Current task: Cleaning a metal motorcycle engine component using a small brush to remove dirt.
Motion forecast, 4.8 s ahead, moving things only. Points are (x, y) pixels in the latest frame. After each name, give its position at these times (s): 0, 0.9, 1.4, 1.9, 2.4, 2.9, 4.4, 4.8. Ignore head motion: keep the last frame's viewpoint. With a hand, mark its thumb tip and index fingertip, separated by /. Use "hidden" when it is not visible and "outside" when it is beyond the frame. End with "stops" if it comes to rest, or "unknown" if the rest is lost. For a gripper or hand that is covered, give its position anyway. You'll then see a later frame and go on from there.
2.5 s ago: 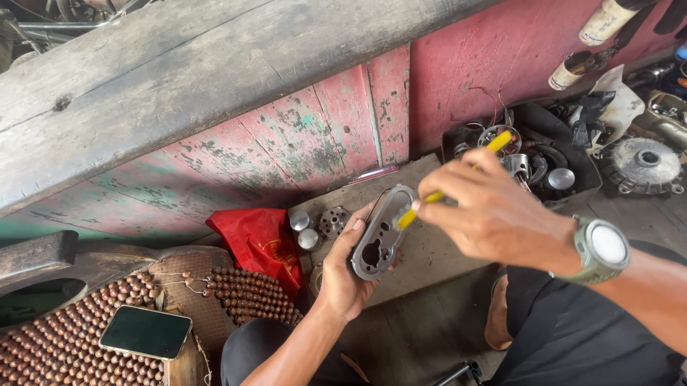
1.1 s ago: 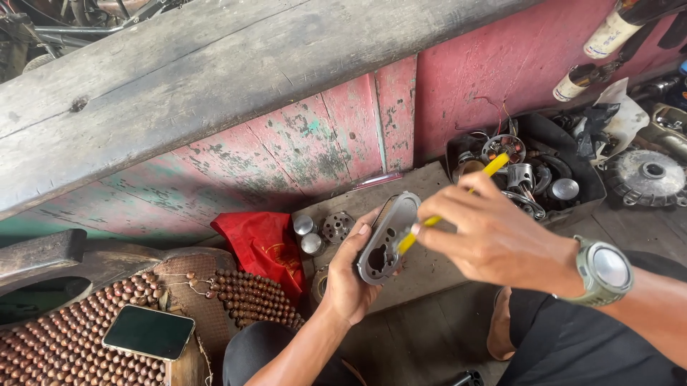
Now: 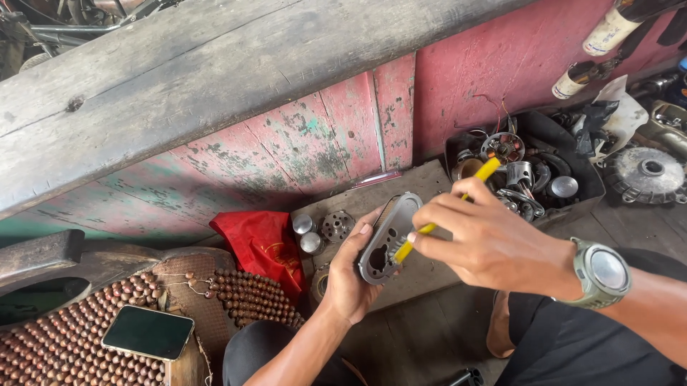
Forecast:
yellow toothbrush: (444, 211) (455, 197) (447, 208) (457, 194) (445, 214) (460, 185) (461, 213) (460, 220)
right hand: (432, 234)/(422, 243) (437, 226)/(429, 230) (434, 234)/(422, 237) (438, 223)/(429, 225) (431, 238)/(420, 245) (441, 212)/(433, 216) (430, 238)/(424, 235) (433, 238)/(424, 238)

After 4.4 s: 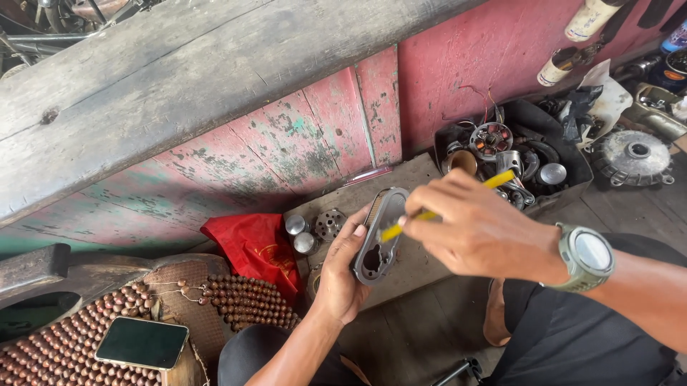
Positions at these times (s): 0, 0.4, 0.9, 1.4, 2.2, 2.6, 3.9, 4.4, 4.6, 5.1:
oval metal air filter: (380, 237) (380, 237) (380, 237) (380, 235) (380, 236) (380, 236) (390, 242) (394, 245) (388, 245) (388, 242)
yellow toothbrush: (444, 206) (444, 213) (454, 192) (444, 215) (453, 198) (458, 200) (455, 184) (462, 171) (460, 174) (452, 190)
left hand: (363, 228)/(377, 207) (362, 226)/(378, 206) (361, 228)/(376, 205) (360, 226)/(375, 203) (360, 225)/(376, 204) (360, 226)/(374, 204) (384, 240)/(380, 204) (394, 255)/(386, 203) (386, 250)/(383, 208) (384, 249)/(382, 205)
right hand: (415, 233)/(409, 231) (418, 233)/(409, 234) (425, 204)/(422, 209) (412, 232)/(409, 232) (420, 212)/(417, 212) (420, 212)/(421, 209) (419, 200)/(431, 205) (426, 191)/(433, 195) (418, 192)/(427, 195) (410, 212)/(431, 219)

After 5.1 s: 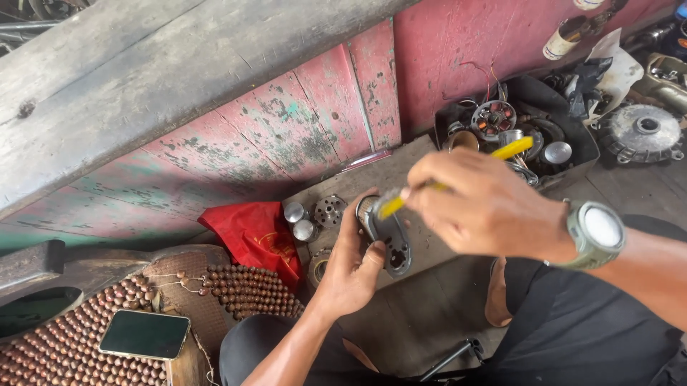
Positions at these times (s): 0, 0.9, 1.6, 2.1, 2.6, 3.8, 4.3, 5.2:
oval metal air filter: (385, 233) (367, 219) (377, 237) (381, 239) (380, 236) (374, 218) stops
yellow toothbrush: (451, 178) (455, 162) (458, 162) (442, 186) (466, 164) (450, 180) (457, 170) (463, 164)
left hand: (381, 240)/(378, 194) (378, 226)/(368, 193) (381, 224)/(378, 201) (384, 226)/(380, 200) (385, 224)/(380, 203) (391, 226)/(385, 194) (390, 229)/(384, 196) (384, 226)/(379, 195)
right hand: (407, 202)/(428, 208) (416, 182)/(425, 188) (416, 185)/(414, 184) (403, 213)/(408, 213) (425, 186)/(426, 188) (411, 213)/(413, 209) (416, 203)/(421, 199) (422, 200)/(429, 200)

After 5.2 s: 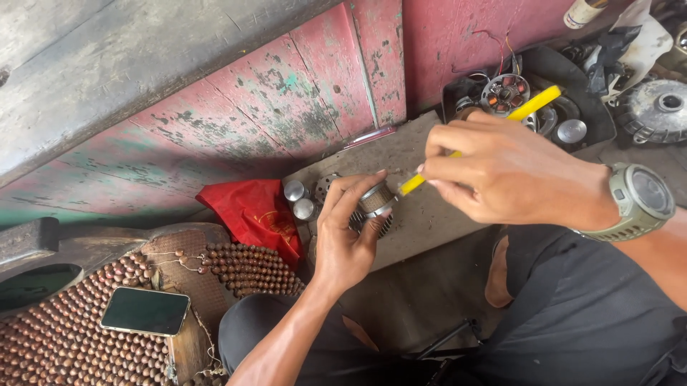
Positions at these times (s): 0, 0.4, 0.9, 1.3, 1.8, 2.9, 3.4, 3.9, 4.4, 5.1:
oval metal air filter: (375, 200) (373, 198) (373, 194) (373, 194) (371, 192) (371, 189) (367, 186) (368, 186) (370, 185) (363, 181)
yellow toothbrush: (476, 142) (473, 141) (447, 164) (443, 169) (453, 153) (443, 168) (454, 145) (458, 144) (450, 159) (478, 107)
left hand: (387, 207)/(383, 174) (388, 207)/(378, 177) (376, 210)/(373, 177) (372, 211)/(366, 183) (370, 209)/(360, 189) (368, 210)/(355, 194) (362, 209)/(344, 197) (364, 211)/(343, 199) (366, 211)/(346, 198) (352, 210)/(326, 197)
right hand: (429, 180)/(437, 181) (427, 173)/(431, 174) (416, 196)/(417, 195) (414, 195)/(419, 197) (422, 179)/(421, 180) (408, 201)/(413, 200) (422, 173)/(419, 172) (424, 174)/(426, 172) (414, 192)/(419, 190) (450, 122)/(452, 120)

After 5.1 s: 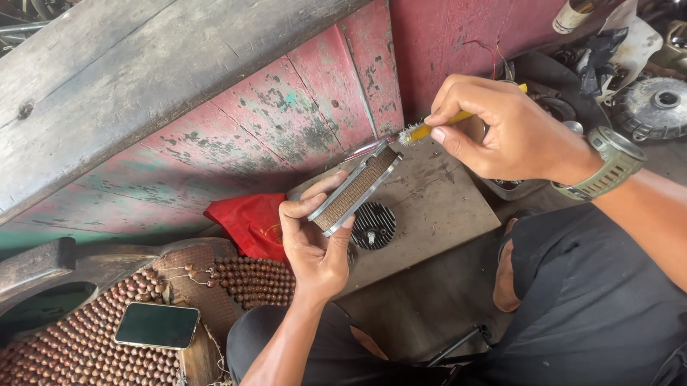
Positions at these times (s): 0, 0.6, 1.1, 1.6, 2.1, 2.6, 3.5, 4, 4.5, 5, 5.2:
oval metal air filter: (355, 190) (357, 192) (359, 192) (361, 192) (359, 200) (359, 207) (364, 213) stops
yellow toothbrush: (459, 115) (443, 145) (443, 147) (439, 153) (428, 168) (422, 182) (429, 179) (438, 161) (429, 186) (434, 167) (446, 146)
left hand: (346, 217)/(320, 206) (352, 219)/(329, 208) (355, 216)/(332, 206) (359, 214)/(338, 204) (361, 218)/(347, 196) (361, 223)/(357, 196) (360, 225)/(367, 187) (364, 228)/(363, 185) (368, 227)/(366, 186) (378, 214)/(363, 181) (382, 213)/(365, 181)
right hand: (435, 130)/(436, 128) (418, 171)/(418, 169) (413, 176)/(415, 179) (415, 179)/(412, 177) (405, 195)/(404, 194) (400, 211)/(397, 210) (402, 211)/(407, 212) (407, 192)/(413, 195) (401, 216)/(415, 221) (408, 196)/(413, 197) (419, 173)/(415, 168)

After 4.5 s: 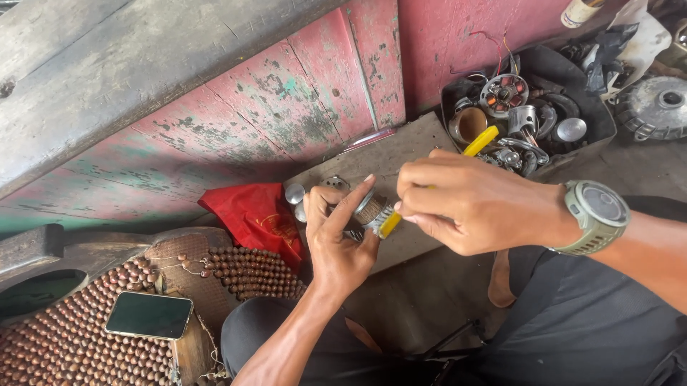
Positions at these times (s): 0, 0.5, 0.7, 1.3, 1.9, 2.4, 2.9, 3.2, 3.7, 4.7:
oval metal air filter: (368, 211) (366, 209) (366, 210) (367, 219) (368, 222) (364, 218) (366, 220) (368, 223) (371, 225) (378, 235)
yellow toothbrush: (436, 182) (443, 163) (457, 141) (448, 148) (450, 160) (436, 202) (449, 145) (431, 192) (430, 201) (429, 160)
left hand: (369, 222)/(368, 180) (380, 209)/(366, 175) (385, 209)/(368, 175) (368, 201)/(364, 162) (352, 194)/(365, 163) (347, 191)/(357, 160) (339, 182)/(387, 187) (344, 183)/(383, 195) (347, 186)/(385, 198) (362, 193)/(399, 205)
right hand: (405, 213)/(420, 218) (415, 193)/(420, 194) (426, 168)/(423, 163) (417, 179)/(414, 173) (409, 181)/(422, 180) (396, 237)/(412, 236) (411, 167)/(413, 163) (390, 221)/(403, 216) (391, 227)/(401, 225) (405, 200)/(398, 200)

